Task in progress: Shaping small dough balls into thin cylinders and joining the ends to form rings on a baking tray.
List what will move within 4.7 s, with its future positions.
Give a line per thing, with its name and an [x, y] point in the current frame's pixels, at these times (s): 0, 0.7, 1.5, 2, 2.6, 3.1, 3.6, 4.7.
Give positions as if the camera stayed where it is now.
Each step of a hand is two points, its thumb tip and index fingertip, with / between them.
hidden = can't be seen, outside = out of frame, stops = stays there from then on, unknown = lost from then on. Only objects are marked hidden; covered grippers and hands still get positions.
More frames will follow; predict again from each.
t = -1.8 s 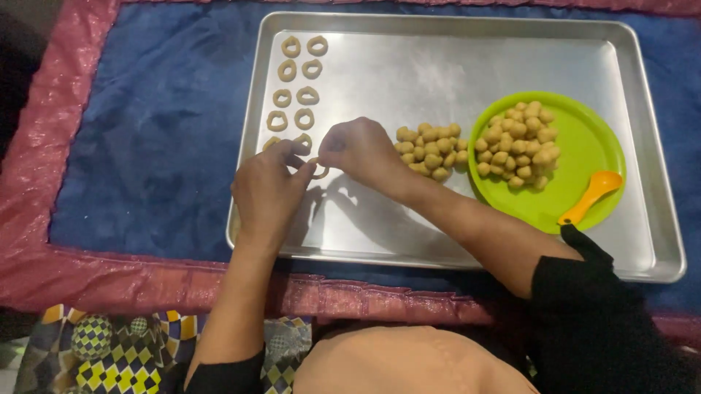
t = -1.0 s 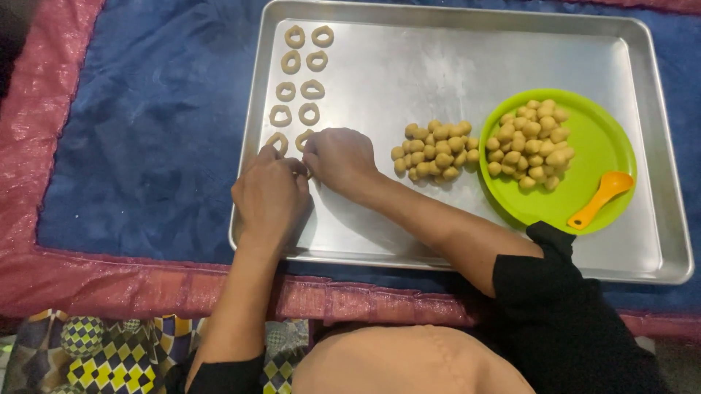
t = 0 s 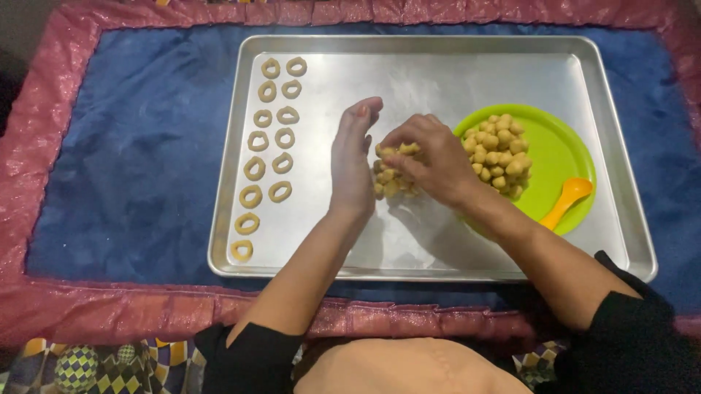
small yellow dough piece: [382, 152] [390, 169] [389, 165] [391, 171] [394, 177] [403, 176] hidden hidden
left hand: [361, 106]/[379, 98] [329, 122]/[409, 81] [329, 121]/[413, 91] [334, 111]/[424, 91] [335, 116]/[431, 96] [341, 113]/[433, 96] [337, 119]/[425, 98] [343, 118]/[433, 102]
right hand: [381, 163]/[385, 145] [376, 242]/[389, 154] [373, 231]/[384, 149] [374, 266]/[364, 188] [381, 244]/[390, 155] [380, 223]/[405, 127] [368, 271]/[363, 189] [373, 283]/[356, 202]

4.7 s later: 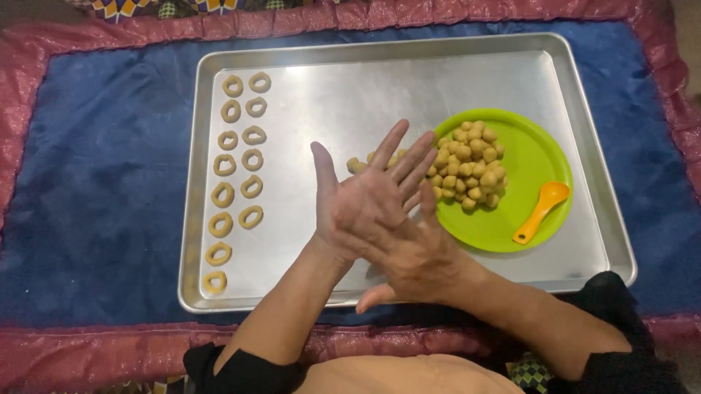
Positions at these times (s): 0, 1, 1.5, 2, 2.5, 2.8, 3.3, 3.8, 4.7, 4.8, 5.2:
small yellow dough piece: hidden hidden [362, 198] [375, 200] [390, 203] hidden hidden hidden [428, 172] [422, 169] [397, 168]
left hand: [315, 139]/[405, 121] [317, 142]/[407, 122] [316, 141]/[408, 123] [323, 139]/[411, 121] [316, 142]/[419, 127] [315, 140]/[407, 118] [320, 141]/[409, 123] [316, 137]/[406, 118] [420, 177]/[427, 175] [414, 170]/[418, 165] [372, 144]/[374, 135]
right hand: [353, 313]/[331, 228] [347, 295]/[336, 206] [348, 266]/[355, 172] [347, 309]/[334, 221] [381, 250]/[396, 139] [351, 298]/[340, 208] [344, 303]/[340, 212] [349, 283]/[343, 195] [425, 169]/[418, 149] [429, 168]/[420, 140] [421, 177]/[422, 167]

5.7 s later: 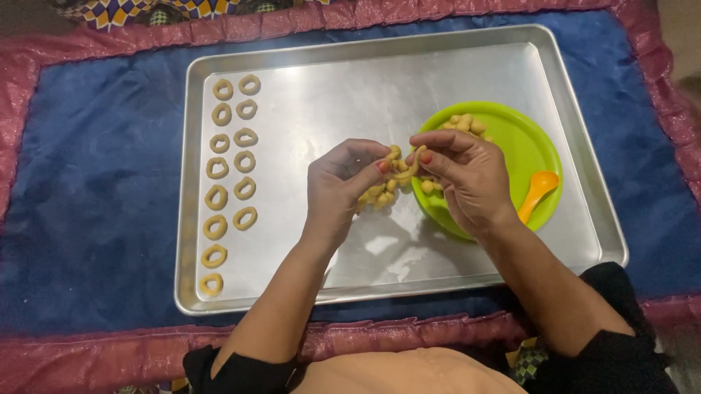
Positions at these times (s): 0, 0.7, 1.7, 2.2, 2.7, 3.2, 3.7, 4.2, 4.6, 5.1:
small yellow dough piece: [405, 172] [373, 177] [247, 237] [241, 244] stops
small yellow dough piece: hidden hidden hidden hidden [337, 181] [353, 181] [370, 180] [364, 183] [356, 187] [346, 191]
left hand: [391, 165]/[387, 154] [373, 177]/[371, 162] [242, 238]/[244, 236] [231, 236]/[233, 221] [279, 144]/[324, 108] [278, 146]/[350, 96] [298, 142]/[389, 106] [295, 138]/[392, 109] [296, 140]/[386, 107] [295, 138]/[391, 111]
right hand: [421, 155]/[418, 141] [374, 167]/[377, 159] [257, 224]/[263, 221] [344, 195]/[344, 206] [341, 188]/[339, 168] [340, 261]/[346, 174] [351, 248]/[371, 155] [345, 246]/[359, 159] [351, 268]/[346, 181] [354, 271]/[346, 182]

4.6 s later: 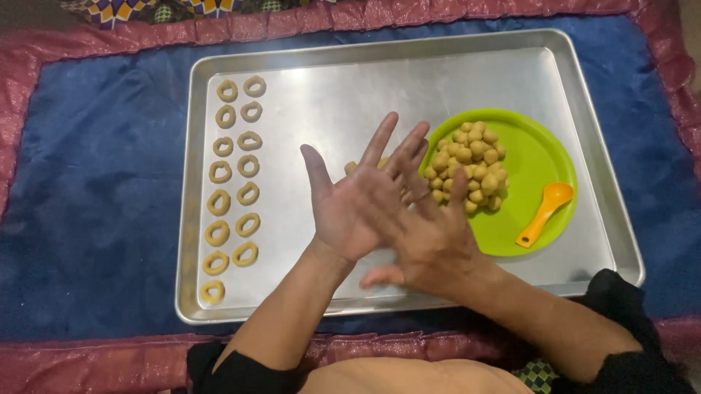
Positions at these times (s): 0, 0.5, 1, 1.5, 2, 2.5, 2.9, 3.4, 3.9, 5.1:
small yellow dough piece: [363, 196] [352, 200] [376, 202] [376, 204] [376, 205] [375, 206] [366, 202] [355, 196] hidden hidden
left hand: [302, 147]/[394, 115] [302, 145]/[400, 119] [306, 143]/[401, 118] [310, 142]/[397, 119] [305, 144]/[393, 117] [309, 142]/[405, 122] [309, 143]/[395, 121] [306, 141]/[396, 119] [311, 144]/[404, 125] [316, 138]/[410, 121]
right hand: [356, 279]/[353, 190] [358, 283]/[353, 191] [361, 253]/[375, 158] [344, 298]/[339, 211] [349, 276]/[345, 195] [362, 271]/[362, 172] [346, 294]/[338, 209] [350, 268]/[352, 179] [354, 279]/[355, 186] [355, 312]/[331, 227]

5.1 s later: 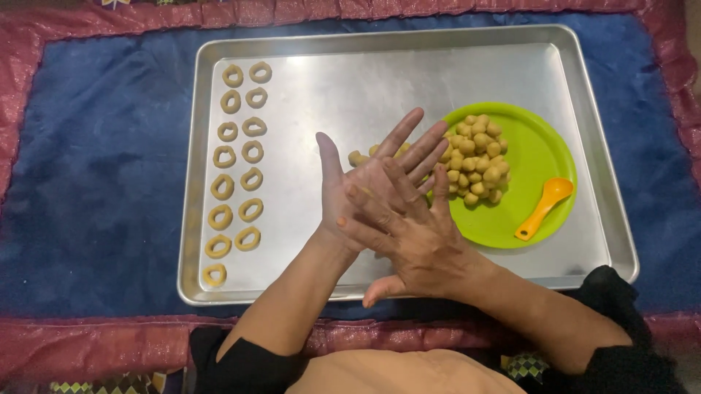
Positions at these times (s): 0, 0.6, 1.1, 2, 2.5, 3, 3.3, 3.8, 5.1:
small yellow dough piece: hidden hidden [401, 202] [411, 154] [418, 168] [403, 168] [304, 198] [245, 243] [235, 273]
left hand: [321, 127]/[417, 112] [319, 130]/[410, 107] [362, 142]/[436, 141] [388, 144]/[381, 133] [407, 165]/[406, 153] [394, 169]/[398, 156] [297, 206]/[294, 187] [236, 252]/[232, 247] [370, 132]/[384, 124]
right hand: [357, 303]/[334, 218] [348, 285]/[339, 203] [399, 186]/[398, 180] [455, 153]/[434, 136] [429, 156]/[432, 141] [398, 160]/[400, 152] [310, 188]/[309, 181] [252, 231]/[256, 228] [393, 181]/[392, 165]

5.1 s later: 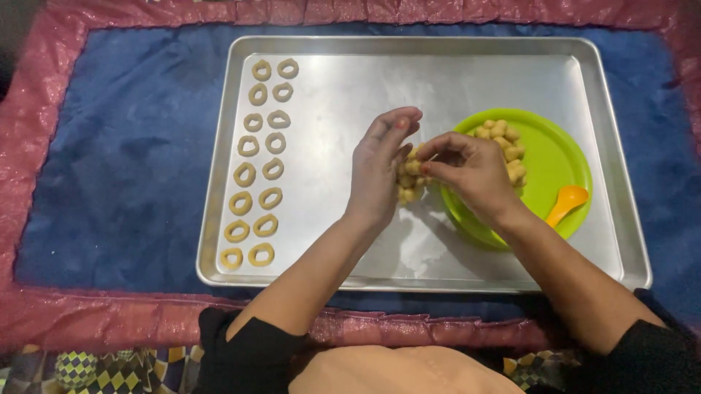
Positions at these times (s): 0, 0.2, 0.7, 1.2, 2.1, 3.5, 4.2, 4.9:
small yellow dough ball: [414, 167] [401, 175] hidden hidden hidden hidden hidden hidden
left hand: [405, 118]/[416, 112] [368, 108]/[421, 90] [308, 119]/[385, 78] [325, 119]/[407, 84] [334, 119]/[421, 95] [332, 118]/[422, 96] stops
right hand: [420, 171]/[420, 154] [401, 178]/[403, 163] [360, 272]/[361, 184] [357, 260]/[364, 177] [370, 256]/[372, 170] [372, 269]/[364, 184] [370, 267]/[363, 185] [368, 279]/[356, 193]

